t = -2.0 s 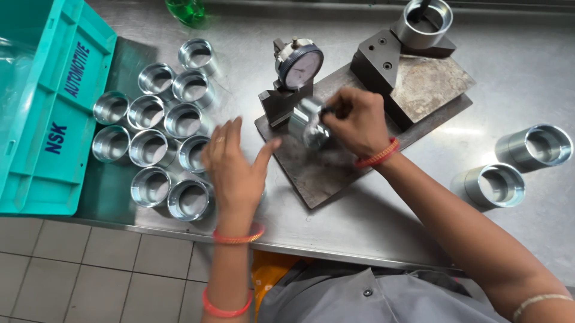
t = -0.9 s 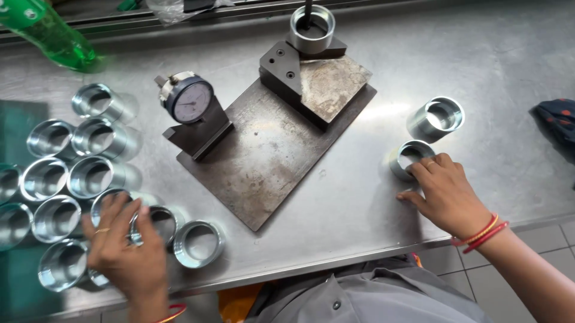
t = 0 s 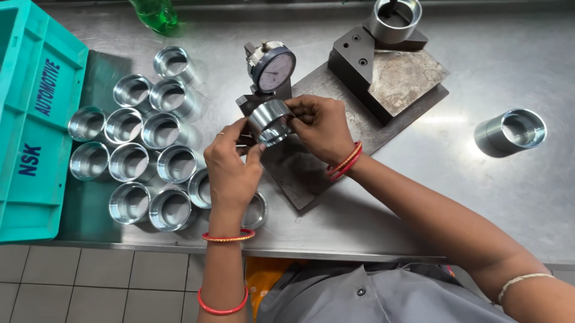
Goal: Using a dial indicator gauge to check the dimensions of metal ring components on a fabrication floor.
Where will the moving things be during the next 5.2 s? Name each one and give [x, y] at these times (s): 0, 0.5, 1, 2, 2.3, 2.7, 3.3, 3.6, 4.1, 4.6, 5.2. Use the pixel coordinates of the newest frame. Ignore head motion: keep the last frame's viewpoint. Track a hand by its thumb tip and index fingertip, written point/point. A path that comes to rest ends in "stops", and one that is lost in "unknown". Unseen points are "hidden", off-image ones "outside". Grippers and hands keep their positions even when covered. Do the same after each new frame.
shiny steel ring: [251, 211] [251, 211] [251, 211] [251, 211] [244, 205] [241, 186] [225, 169] [221, 170] [216, 169] stops
shiny steel ring: [271, 123] [261, 118] [269, 112] [286, 124] [275, 165] [294, 187] [236, 207] [241, 209] stops
shiny steel ring: [517, 131] [517, 131] [517, 131] [517, 131] [517, 131] [517, 131] [517, 131] [517, 131] [461, 165] [275, 137] [265, 116]
shiny steel ring: [178, 164] [178, 164] [178, 164] [178, 164] [178, 164] [170, 164] [163, 170] [161, 171] [166, 168] stops
shiny steel ring: [206, 188] [206, 188] [206, 188] [206, 188] [208, 180] [208, 157] [199, 134] [199, 137] stops
left hand: [263, 145]/[251, 120] [248, 139]/[233, 117] [265, 122]/[233, 100] [262, 143]/[215, 122] [243, 195]/[202, 159] [240, 172]/[216, 129] [223, 157]/[206, 116] [222, 158]/[208, 124] [300, 154]/[297, 131] [265, 157]/[257, 131] [256, 134]/[232, 107]
right hand: [289, 119]/[283, 104] [276, 116]/[285, 113] [283, 109]/[287, 112] [300, 115]/[299, 114] [280, 154]/[285, 149] [297, 175]/[300, 171] [247, 189]/[261, 186] [420, 121]/[416, 107] [456, 181]/[464, 168] [296, 140]/[282, 114] [280, 114]/[283, 113]

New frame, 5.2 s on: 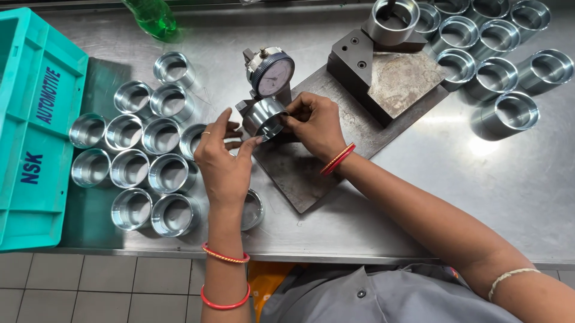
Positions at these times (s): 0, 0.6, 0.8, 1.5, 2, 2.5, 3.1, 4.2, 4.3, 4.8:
shiny steel ring: [246, 209] [246, 209] [246, 209] [246, 209] [237, 209] [206, 212] [196, 215] [204, 214] stops
shiny steel ring: [267, 118] [272, 113] [272, 112] [274, 110] [292, 211] [252, 224] [259, 219] stops
shiny steel ring: hidden hidden hidden hidden hidden hidden hidden [495, 115] [499, 128] [468, 169]
shiny steel ring: hidden hidden hidden hidden hidden hidden hidden [475, 79] [479, 91] [481, 109]
shiny steel ring: hidden hidden hidden hidden hidden hidden hidden [523, 147] [531, 156] [540, 162]
shiny steel ring: hidden hidden hidden hidden hidden hidden hidden [514, 85] [520, 97] [528, 120]
shiny steel ring: [132, 209] [132, 209] [132, 209] [132, 209] [132, 209] [118, 215] stops
shiny steel ring: [172, 215] [172, 215] [172, 215] [172, 215] [169, 217] [156, 220] hidden hidden hidden [162, 220]
shiny steel ring: hidden hidden hidden hidden hidden hidden [421, 21] [503, 53] [509, 65] [509, 82]
shiny steel ring: hidden hidden hidden hidden hidden hidden [450, 2] [551, 51] [556, 61] [551, 75]
shiny steel ring: [550, 68] [550, 68] [550, 68] [550, 68] [550, 68] [550, 68] [550, 68] outside outside outside
left hand: [259, 138]/[234, 111] [271, 124]/[239, 105] [272, 123]/[240, 106] [279, 122]/[236, 111] [226, 205]/[213, 179] [200, 201]/[209, 176] [198, 200]/[200, 178] [196, 202]/[196, 184] [198, 203]/[197, 183] [302, 189]/[299, 176]
right hand: [283, 116]/[286, 115] [290, 110]/[289, 108] [291, 109]/[290, 108] [293, 104]/[288, 92] [299, 195]/[292, 188] [267, 211]/[273, 201] [424, 45]/[427, 21] [483, 124]/[479, 96] [486, 132]/[483, 106] [456, 187]/[465, 178]

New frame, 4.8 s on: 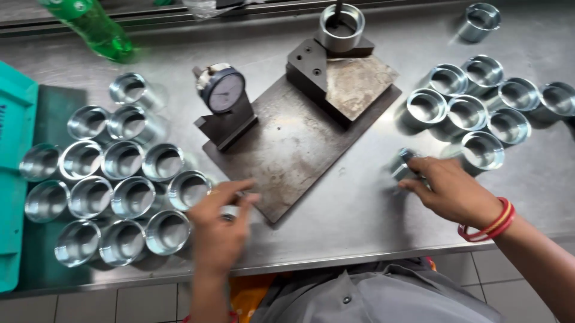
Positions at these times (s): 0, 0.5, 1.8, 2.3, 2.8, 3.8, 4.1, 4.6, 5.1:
shiny steel ring: [407, 166] [234, 150] [233, 125] [246, 131] [179, 198] [138, 185] stops
shiny steel ring: [426, 107] [426, 107] [426, 107] [426, 107] [426, 107] [374, 170] [271, 163] [225, 143] [232, 134]
left hand: [257, 198]/[253, 185] [225, 173]/[209, 149] [234, 139]/[201, 126] [230, 146]/[193, 136] [191, 212]/[169, 191] [257, 189]/[249, 168] [263, 187]/[252, 163] [218, 164]/[201, 150] [226, 149]/[185, 124]
right hand: [404, 183]/[412, 174] [252, 149]/[241, 129] [252, 123]/[252, 119] [259, 123]/[260, 116] [191, 187]/[201, 175] [375, 190]/[371, 177] [283, 168]/[266, 141] [244, 138]/[239, 129] [245, 133]/[246, 127]

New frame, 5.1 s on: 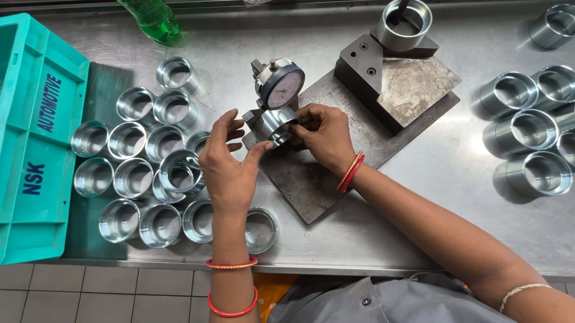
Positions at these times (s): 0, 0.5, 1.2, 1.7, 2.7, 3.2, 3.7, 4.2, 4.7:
shiny steel ring: [201, 221] [201, 221] [201, 221] [201, 221] [203, 216] [192, 209] [173, 198] [154, 181] [155, 183]
shiny steel ring: [181, 171] [181, 171] [181, 171] [181, 171] [133, 190] [126, 169] [116, 148] [115, 127] [120, 131]
shiny steel ring: [277, 126] [282, 122] [285, 119] [297, 122] [184, 170] [172, 165] [163, 146] [159, 128] [160, 128]
shiny steel ring: [174, 74] [174, 74] [174, 74] [174, 74] [174, 74] [174, 74] [171, 54] [180, 44] [186, 49]
shiny steel ring: [135, 104] [135, 104] [135, 104] [135, 104] [135, 104] [135, 104] [128, 80] [138, 66] [147, 71]
shiny steel ring: [172, 108] [172, 108] [172, 108] [172, 108] [172, 108] [172, 108] [167, 88] [176, 75] [185, 81]
shiny steel ring: [90, 139] [90, 139] [90, 139] [90, 139] [90, 139] [82, 133] [82, 109] [94, 80] [103, 82]
shiny steel ring: [127, 141] [127, 141] [127, 141] [127, 141] [127, 141] [122, 132] [120, 114] [122, 98] [128, 100]
shiny steel ring: [166, 144] [166, 144] [166, 144] [166, 144] [166, 144] [163, 136] [158, 120] [158, 104] [160, 107]
shiny steel ring: [93, 177] [93, 177] [93, 177] [93, 177] [93, 177] [84, 171] [75, 145] [82, 113] [91, 116]
shiny steel ring: [119, 221] [119, 221] [119, 221] [119, 221] [107, 222] [102, 206] [86, 180] [80, 148] [92, 152]
shiny steel ring: [161, 225] [161, 225] [161, 225] [161, 225] [153, 212] [149, 206] [133, 186] [118, 163] [119, 173]
shiny steel ring: [202, 148] [202, 148] [202, 148] [202, 148] [202, 148] [200, 140] [195, 128] [192, 113] [196, 117]
left hand: [274, 142]/[236, 113] [282, 134]/[244, 106] [288, 130]/[247, 107] [279, 133]/[233, 115] [193, 191]/[144, 186] [183, 192]/[132, 176] [170, 179]/[121, 157] [156, 164]/[114, 138] [233, 216]/[202, 182]
right hand: [290, 126]/[292, 120] [297, 122]/[293, 119] [301, 118]/[298, 115] [314, 114]/[310, 104] [189, 169]/[200, 149] [178, 192]/[178, 139] [168, 169]/[167, 120] [163, 149]/[165, 102] [230, 200]/[192, 163]

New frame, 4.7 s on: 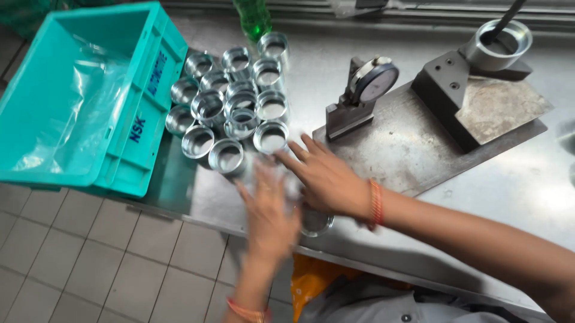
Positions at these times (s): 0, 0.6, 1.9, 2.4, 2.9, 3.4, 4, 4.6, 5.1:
shiny steel ring: [314, 218] [289, 180] stops
shiny steel ring: outside outside [386, 146] [365, 134] [367, 129] [372, 125] [377, 123] [380, 123] [393, 159]
left hand: [300, 202]/[279, 166] [312, 185]/[288, 152] [372, 166]/[365, 144] [353, 152]/[342, 134] [360, 148]/[335, 119] [372, 140]/[343, 120] [379, 136]/[349, 122] [384, 133]/[350, 125] [397, 174]/[347, 141]
right hand: [301, 187]/[276, 146] [545, 197]/[550, 178] [406, 151]/[400, 127] [379, 136]/[378, 125] [379, 129]/[378, 122] [387, 124]/[384, 119] [389, 125]/[387, 120] [390, 123]/[388, 116] [408, 153]/[406, 145]

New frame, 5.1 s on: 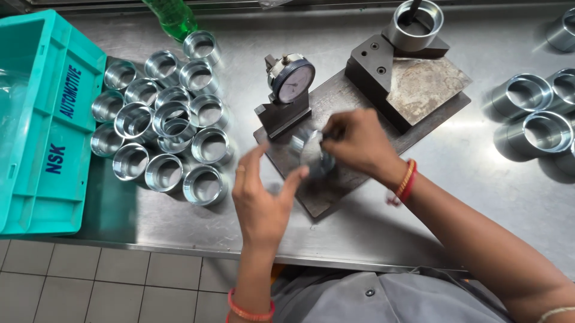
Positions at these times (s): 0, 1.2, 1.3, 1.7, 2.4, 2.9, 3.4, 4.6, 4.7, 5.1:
shiny steel ring: [203, 185] [167, 210] [151, 213] [105, 215] [102, 206] stops
shiny steel ring: [312, 151] [211, 217] [191, 216] [142, 220] [136, 217] stops
shiny steel ring: [546, 133] [546, 133] [546, 133] [546, 133] [461, 167] [301, 166] [273, 136] [286, 124] [287, 123] [291, 122]
left hand: [307, 168]/[257, 141] [194, 215]/[191, 202] [176, 216]/[175, 203] [127, 232]/[120, 210] [281, 194]/[281, 186] [297, 180]/[288, 155] [265, 156]/[252, 136] [287, 138]/[257, 118] [287, 138]/[259, 119] [291, 135]/[262, 119]
right hand: [327, 142]/[325, 135] [336, 192]/[337, 186] [355, 189]/[354, 183] [471, 157]/[478, 147] [454, 189]/[460, 175] [318, 174]/[302, 149] [291, 136]/[288, 126] [302, 124]/[300, 117] [304, 123]/[302, 116] [305, 121]/[303, 111]

